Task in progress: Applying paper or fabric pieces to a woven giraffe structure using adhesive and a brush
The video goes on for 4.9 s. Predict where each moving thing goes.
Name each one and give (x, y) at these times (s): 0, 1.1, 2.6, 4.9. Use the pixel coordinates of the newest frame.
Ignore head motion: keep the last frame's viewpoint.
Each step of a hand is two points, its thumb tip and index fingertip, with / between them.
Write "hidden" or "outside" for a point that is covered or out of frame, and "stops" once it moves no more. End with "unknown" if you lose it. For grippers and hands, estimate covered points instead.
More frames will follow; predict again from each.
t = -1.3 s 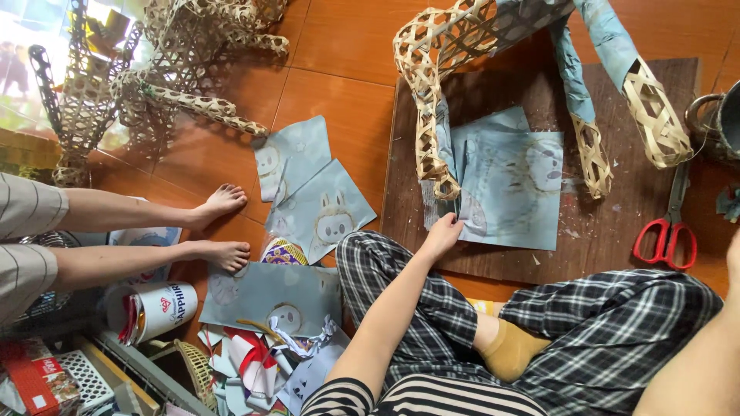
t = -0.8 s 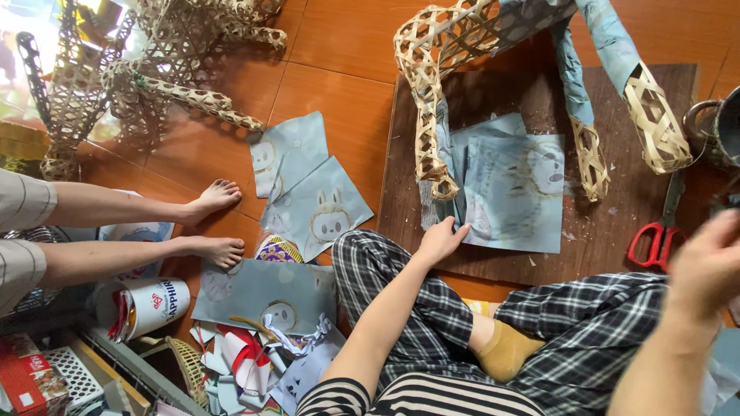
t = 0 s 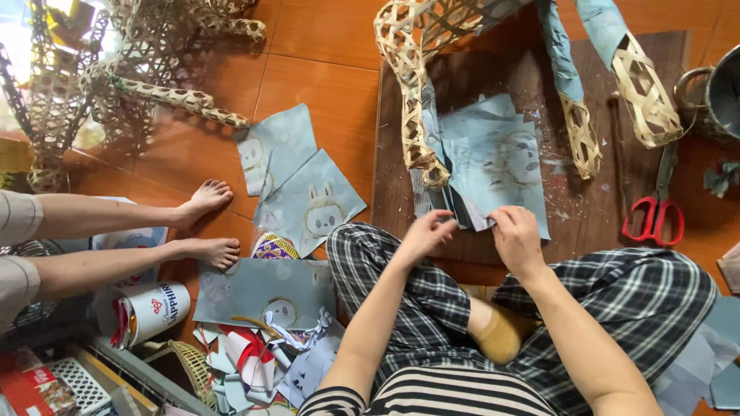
woven bamboo giraffe frame: (480, 17) (501, 53) (497, 57) (477, 68)
blue cartoon-print paper sheet: (499, 176) (462, 235) (425, 158) (416, 164)
left hand: (453, 222)/(449, 213) (413, 203)/(426, 206) (443, 165)/(414, 152) (398, 159)/(431, 157)
right hand: (492, 222)/(487, 214) (447, 162)/(439, 165) (418, 139)/(437, 122) unknown

